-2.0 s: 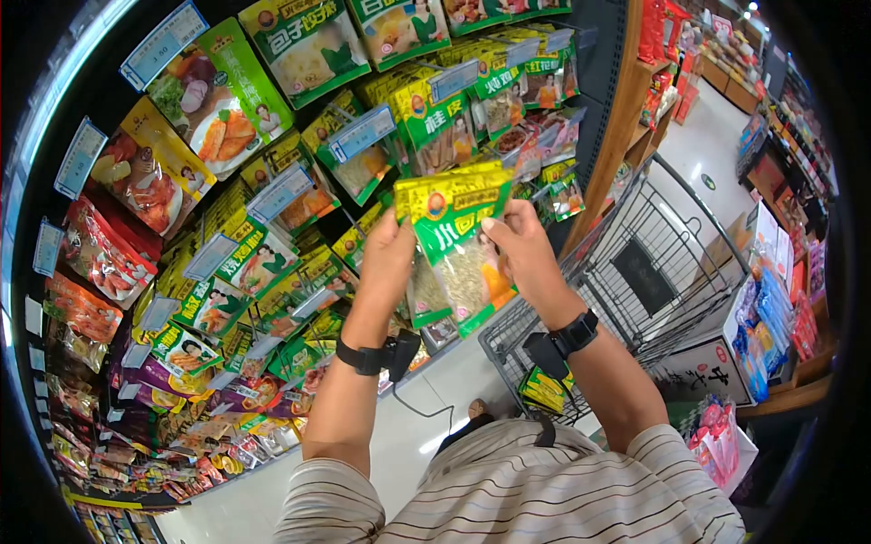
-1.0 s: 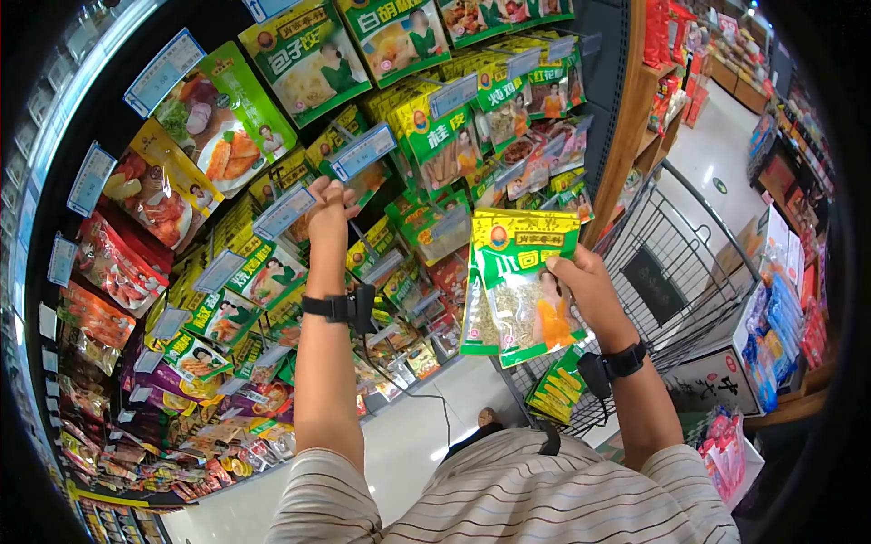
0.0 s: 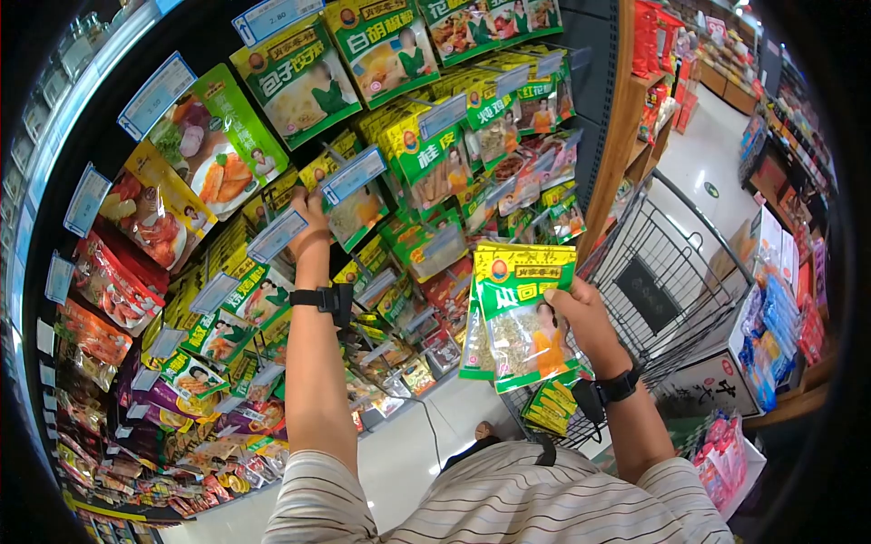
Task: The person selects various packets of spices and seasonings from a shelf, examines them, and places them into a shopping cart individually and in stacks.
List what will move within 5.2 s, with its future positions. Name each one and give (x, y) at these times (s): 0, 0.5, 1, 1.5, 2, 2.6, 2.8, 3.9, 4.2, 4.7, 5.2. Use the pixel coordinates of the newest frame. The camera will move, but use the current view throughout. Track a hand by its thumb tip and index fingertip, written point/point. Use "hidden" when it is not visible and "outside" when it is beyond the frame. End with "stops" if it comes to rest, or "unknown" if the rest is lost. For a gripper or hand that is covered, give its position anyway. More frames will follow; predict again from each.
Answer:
stack of green and yellow fennel seed packets: (523, 314) (523, 321) (536, 337) (546, 350) (554, 354) (599, 346) (607, 339) (550, 365) (558, 361) (616, 339) (642, 348)
green and yellow fennel seed packet: (347, 193) (352, 205) (389, 209) (424, 242) (546, 312) hidden hidden hidden hidden hidden hidden
left hand: (309, 192)/(304, 185) (317, 198)/(305, 188) (335, 224)/(338, 228) (359, 243)/(364, 251) (476, 315)/(478, 317) (590, 324)/(588, 308) (600, 318)/(597, 306) (542, 352)/(539, 346) (549, 350)/(546, 343) (608, 330)/(604, 324) (638, 343)/(635, 338)
right hand: (552, 293)/(540, 286) (551, 298)/(539, 291) (559, 314)/(550, 313) (570, 328)/(558, 324) (571, 342)/(556, 333) (600, 331)/(595, 325) (612, 325)/(610, 317) (623, 366)/(619, 362) (631, 366)/(629, 362) (641, 366)/(642, 361) (642, 365)/(646, 359)

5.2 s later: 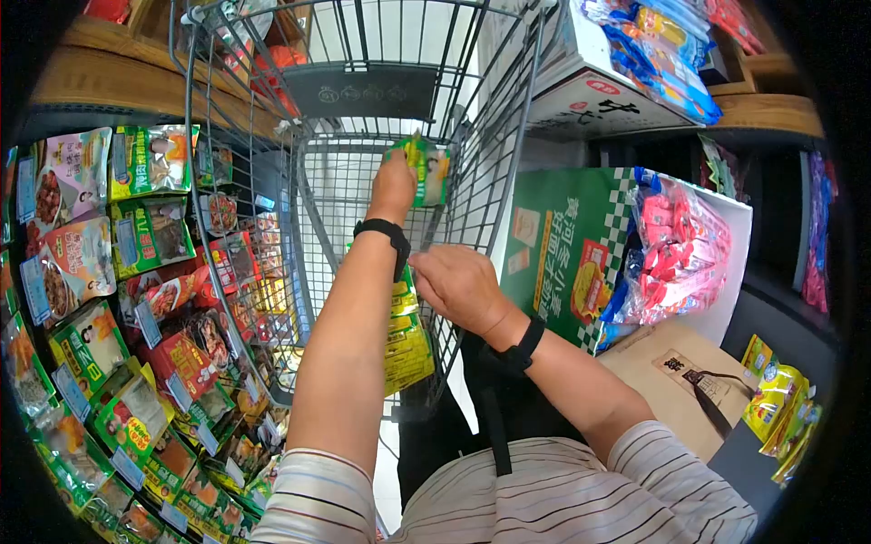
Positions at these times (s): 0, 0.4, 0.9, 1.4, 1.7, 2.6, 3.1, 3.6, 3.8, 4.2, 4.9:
stack of green and yellow seasoning packets: (406, 333) (406, 333) (406, 333) (406, 333) (406, 333) (406, 333) (406, 333) (381, 317) (383, 326) (382, 336) (376, 326)
left hand: (411, 168)/(401, 161) (416, 176)/(390, 158) (378, 194)/(381, 163) (399, 191)/(408, 164) (402, 196)/(393, 166) (425, 197)/(412, 167) (352, 242)/(339, 227) (374, 264)/(365, 239) (377, 291)/(371, 266) (391, 344)/(392, 314) (401, 386)/(403, 350)
right hand: (423, 273)/(421, 262) (418, 279)/(417, 268) (414, 284)/(406, 273) (413, 284)/(404, 273) (412, 284)/(404, 272) (409, 282)/(401, 273) (406, 282)/(401, 275) stops

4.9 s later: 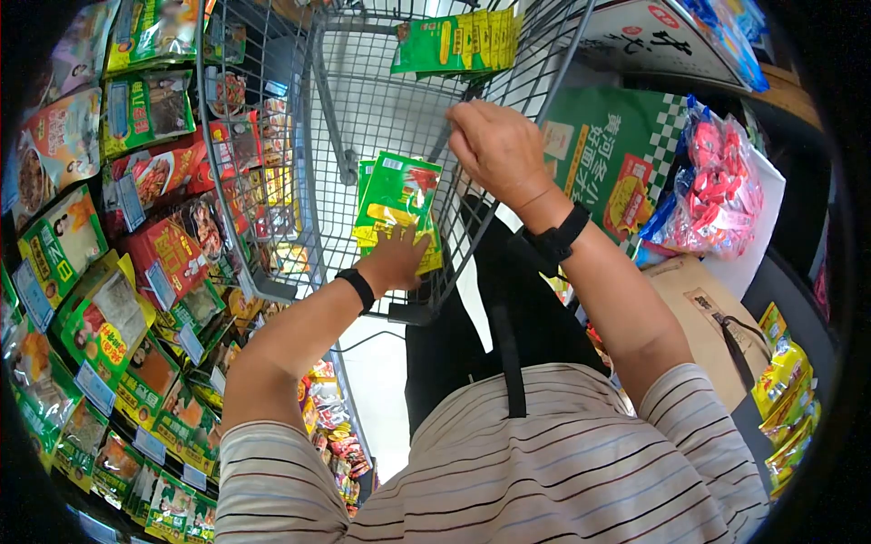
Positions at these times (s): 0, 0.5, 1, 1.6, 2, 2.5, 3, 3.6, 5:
stack of green and yellow seasoning packets: (397, 208) (394, 197) (406, 177) (407, 166) (359, 62) (385, 23) (394, 27) (377, 41) (377, 41)
left hand: (420, 279)/(426, 237) (399, 235)/(411, 218) (402, 174)/(411, 148) (380, 153)/(377, 144) (337, 60)/(328, 56) (404, 11)/(397, 5) (443, 29)/(403, 17) (418, 104)/(397, 100) unknown
right hand: (458, 130)/(461, 123) (457, 130)/(463, 123) (458, 130)/(464, 125) (460, 131)/(464, 122) (461, 130)/(468, 125) (459, 131)/(467, 126) (459, 135)/(462, 124) (452, 142)/(459, 132) (264, 347)/(266, 339)

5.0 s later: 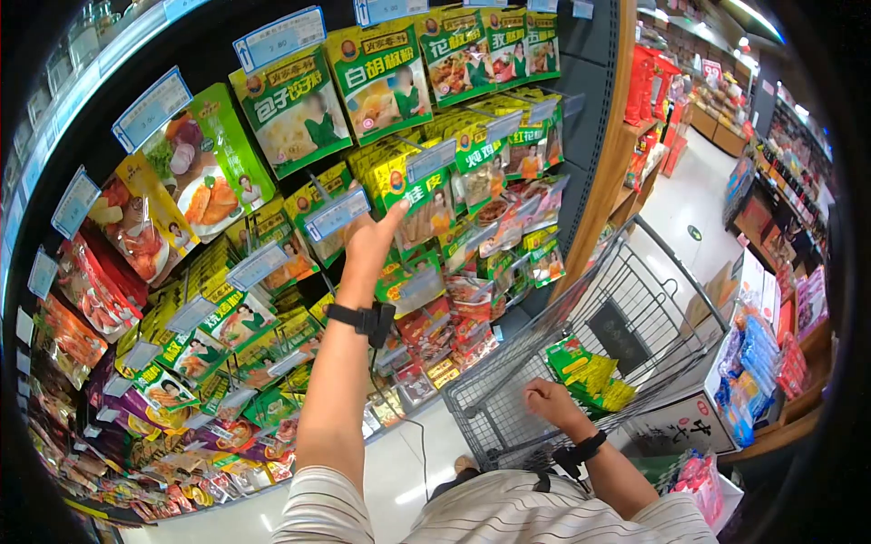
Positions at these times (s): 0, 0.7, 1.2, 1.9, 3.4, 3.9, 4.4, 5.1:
bunch of cinnamon bark packets: (419, 199) (421, 202) (429, 217) (454, 246) (548, 338) (544, 343) (541, 355) (536, 364)
bunch of cinnamon bark packets: hidden hidden (395, 162) (395, 162) (393, 181) (390, 184) (395, 187) (408, 206)
left hand: (403, 204)/(351, 193) (397, 178)/(387, 174) (400, 181)/(396, 180) (436, 214)/(434, 211) (369, 184)/(363, 200) (367, 160)/(354, 166) (371, 156)/(361, 156) (377, 168)/(365, 164)
right hand: (529, 395)/(525, 395) (540, 393)/(536, 396) (538, 392)/(534, 397) (543, 346)/(538, 345) (583, 314)/(571, 307) (578, 322)/(568, 315) (574, 334)/(565, 327) (568, 342)/(558, 337)

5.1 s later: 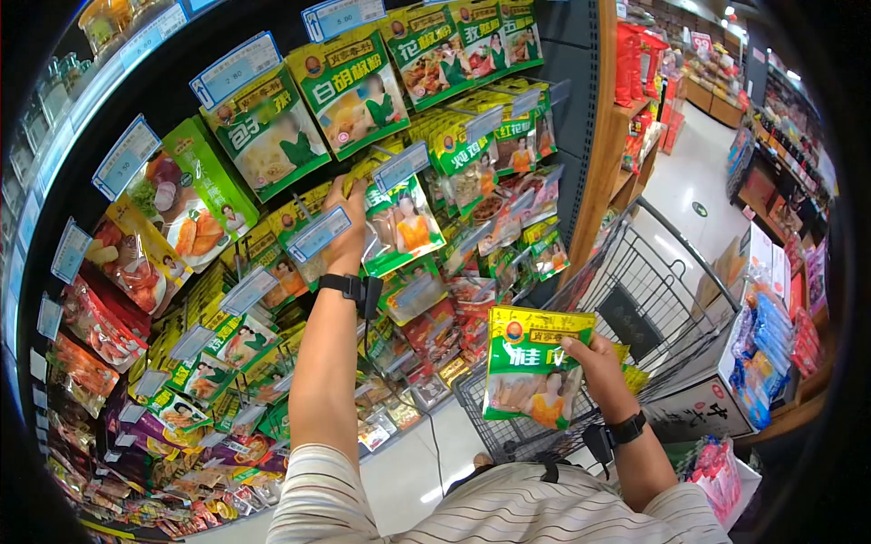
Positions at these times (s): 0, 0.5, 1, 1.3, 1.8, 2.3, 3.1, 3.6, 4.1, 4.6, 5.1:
bunch of cinnamon bark packets: (536, 366) (535, 368) (537, 370) (543, 371) (612, 342) (674, 334) (655, 355) (648, 356) (620, 369) (576, 394) (542, 415)
bunch of cinnamon bark packets: (395, 215) (406, 224) (420, 240) (436, 256) (478, 306) (562, 374) (566, 375) (576, 384) (583, 375) stops
left hand: (360, 180)/(349, 176) (373, 192)/(373, 191) (387, 198)/(384, 198) (403, 221)/(399, 222) (450, 276)/(445, 266) (563, 347)/(563, 345) (563, 356)/(559, 355) (591, 419)/(586, 405) (587, 378)/(575, 368) (584, 364)/(582, 356) (569, 418)/(569, 416)
right hand: (567, 342)/(558, 337) (569, 343)/(559, 337) (573, 347)/(563, 341) (581, 349)/(571, 343) (654, 330)/(645, 322) (709, 325)/(706, 319) (681, 329)/(679, 326) (673, 325)/(669, 324) (648, 335)/(645, 333) (607, 360)/(605, 349) (624, 381)/(624, 380)

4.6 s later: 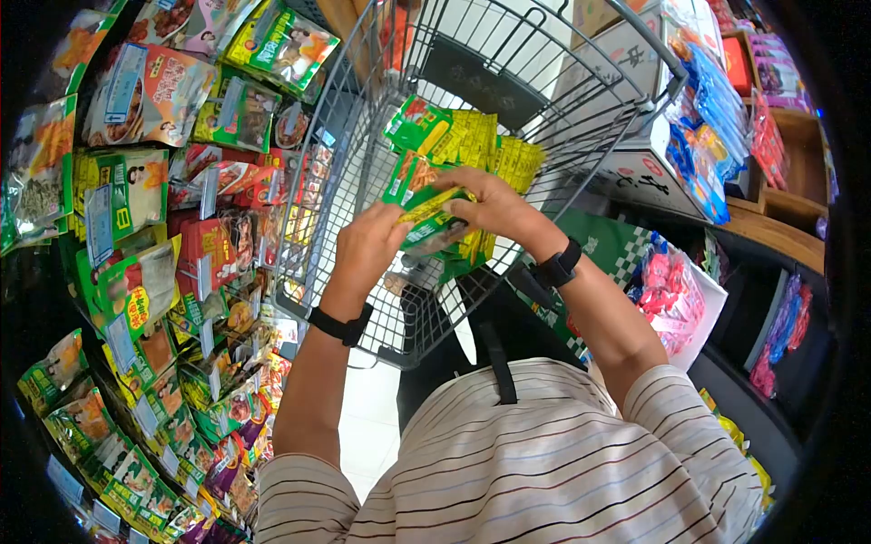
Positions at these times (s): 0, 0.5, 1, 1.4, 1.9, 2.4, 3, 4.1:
bunch of cinnamon bark packets: (435, 222) (416, 234) (421, 241) (417, 242) (405, 249) stops
left hand: (409, 227)/(399, 214) (442, 255)/(441, 251) (454, 274)/(440, 268) (401, 256)/(390, 252) (23, 291)/(25, 279) (23, 248)/(18, 258) (33, 278)/(28, 279) unknown
right hand: (450, 205)/(439, 182) (499, 208)/(498, 202) (496, 219)/(500, 212) (494, 218)/(499, 215) (498, 228)/(501, 226) stops

